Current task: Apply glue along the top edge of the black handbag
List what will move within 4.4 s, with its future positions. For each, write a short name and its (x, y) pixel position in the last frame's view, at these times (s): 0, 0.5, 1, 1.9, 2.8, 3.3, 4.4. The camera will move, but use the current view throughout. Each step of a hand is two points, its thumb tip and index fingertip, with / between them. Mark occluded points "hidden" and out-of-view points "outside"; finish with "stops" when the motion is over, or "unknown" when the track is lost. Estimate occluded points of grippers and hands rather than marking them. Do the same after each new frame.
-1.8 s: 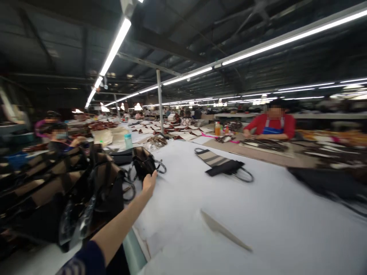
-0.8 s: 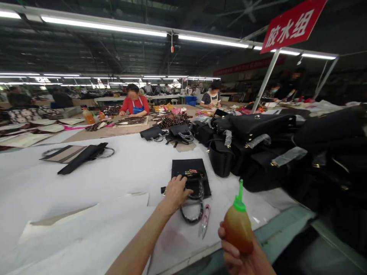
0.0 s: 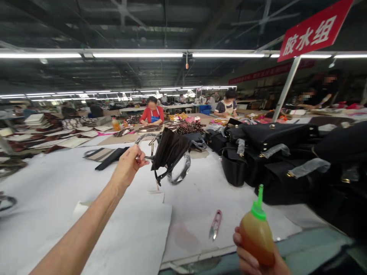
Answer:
glue bottle with green nozzle: (222, 229) (203, 230) (148, 174) (136, 174) (135, 175) (132, 176) (131, 181)
black handbag with wrapped handles: (170, 151) (100, 235) (101, 249) (52, 274) outside outside outside
left hand: (142, 148)/(139, 156) (39, 232)/(39, 249) (36, 253)/(33, 268) (113, 223)/(111, 234) outside (31, 261)/(55, 243) outside/(21, 271)

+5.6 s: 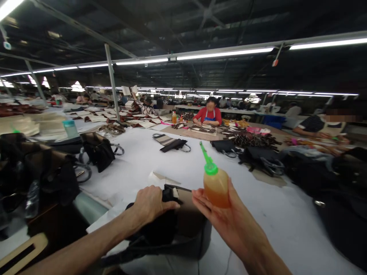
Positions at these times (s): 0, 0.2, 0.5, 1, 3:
glue bottle with green nozzle: (216, 186) (219, 190) (221, 180) (229, 170) (272, 237)
black handbag with wrapped handles: (172, 225) (177, 223) (184, 208) (176, 187) (186, 200)
left hand: (178, 201)/(158, 201) (174, 196)/(161, 200) (169, 195)/(169, 204) (178, 165)/(177, 175) (185, 182)/(184, 186)
right hand: (225, 178)/(206, 181) (228, 181)/(208, 184) (232, 175)/(211, 179) (236, 165)/(220, 169) (270, 237)/(256, 229)

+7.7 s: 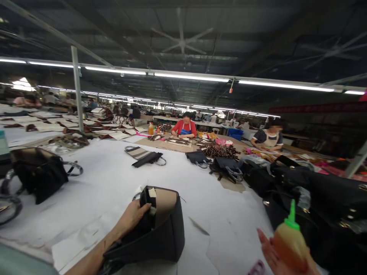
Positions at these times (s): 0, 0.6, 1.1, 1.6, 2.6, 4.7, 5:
glue bottle with green nozzle: (291, 244) (226, 137) (241, 218) (273, 193) (203, 192) (212, 238) (228, 215)
black handbag with wrapped handles: (156, 229) (155, 227) (156, 229) (156, 228) (156, 226) (137, 251) (139, 253)
left hand: (150, 204)/(150, 211) (149, 205)/(149, 211) (149, 205)/(150, 210) (149, 206)/(149, 211) (149, 204)/(148, 212) (156, 197)/(157, 197) (163, 203)/(162, 202)
right hand: (290, 241)/(273, 235) (235, 137)/(214, 138) (236, 223)/(221, 215) (253, 196)/(242, 187) (214, 187)/(199, 194) (212, 229)/(204, 232) (227, 222)/(227, 203)

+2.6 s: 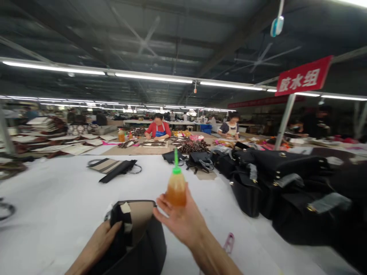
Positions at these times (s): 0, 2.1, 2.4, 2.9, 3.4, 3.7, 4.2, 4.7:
glue bottle with green nozzle: (177, 190) (188, 231) (199, 204) (197, 205) (196, 201) (191, 202) (186, 202) (186, 209)
black handbag with wrapped handles: (135, 241) outside outside outside outside outside outside outside
left hand: (124, 220)/(123, 229) (128, 210)/(129, 210) (136, 214)/(137, 213) (138, 217)/(140, 217) (139, 217)/(140, 215) stops
right hand: (187, 182)/(172, 193) (187, 223)/(181, 229) (198, 212)/(199, 194) (197, 204)/(197, 195) (194, 200)/(197, 185) (190, 203)/(194, 185) (186, 206)/(190, 186) (187, 212)/(190, 193)

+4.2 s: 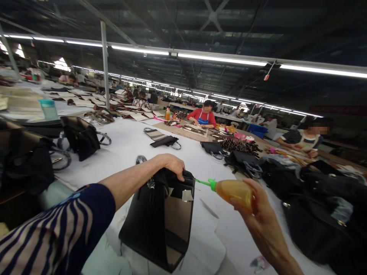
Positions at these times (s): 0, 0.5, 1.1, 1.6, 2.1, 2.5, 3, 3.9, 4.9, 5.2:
glue bottle with green nozzle: (234, 194) (231, 199) (231, 201) (233, 201) (235, 211) (234, 214) (235, 210) (236, 242) (229, 253) (226, 231)
black handbag with wrapped handles: (159, 218) (159, 218) (160, 219) (160, 218) (160, 220) (160, 219) (161, 220) (163, 222) (163, 223) (167, 202)
left hand: (182, 183)/(181, 182) (183, 182)/(181, 181) (184, 183)/(181, 182) (184, 185)/(182, 182) (185, 185)/(183, 183) (185, 185)/(182, 184) (185, 186)/(182, 185) (186, 191)/(184, 187) (184, 192)/(181, 189) (182, 178)/(184, 173)
right hand: (234, 197)/(242, 181) (232, 203)/(239, 188) (232, 204)/(239, 189) (234, 204)/(240, 188) (235, 211)/(240, 196) (235, 215)/(240, 200) (235, 213)/(242, 196) (237, 245)/(240, 223) (231, 257)/(234, 236) (229, 230)/(230, 221)

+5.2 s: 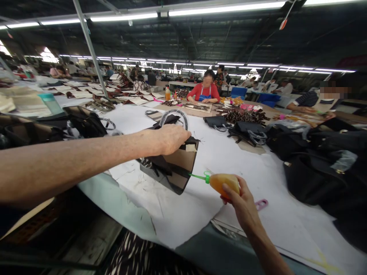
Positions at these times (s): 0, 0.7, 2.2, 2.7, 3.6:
glue bottle with green nozzle: (224, 185) (216, 187) (215, 195) (213, 201) (210, 217)
black handbag with wrapped handles: (169, 167) (166, 181) (156, 200) (154, 209) (150, 214)
left hand: (181, 146)/(182, 143) (180, 169)/(180, 165) (172, 182)/(167, 181) (171, 190)/(166, 187) (168, 197)/(166, 191)
right hand: (225, 183)/(228, 178) (216, 186)/(221, 179) (214, 192)/(217, 188) (212, 198)/(216, 192) (209, 214)/(211, 208)

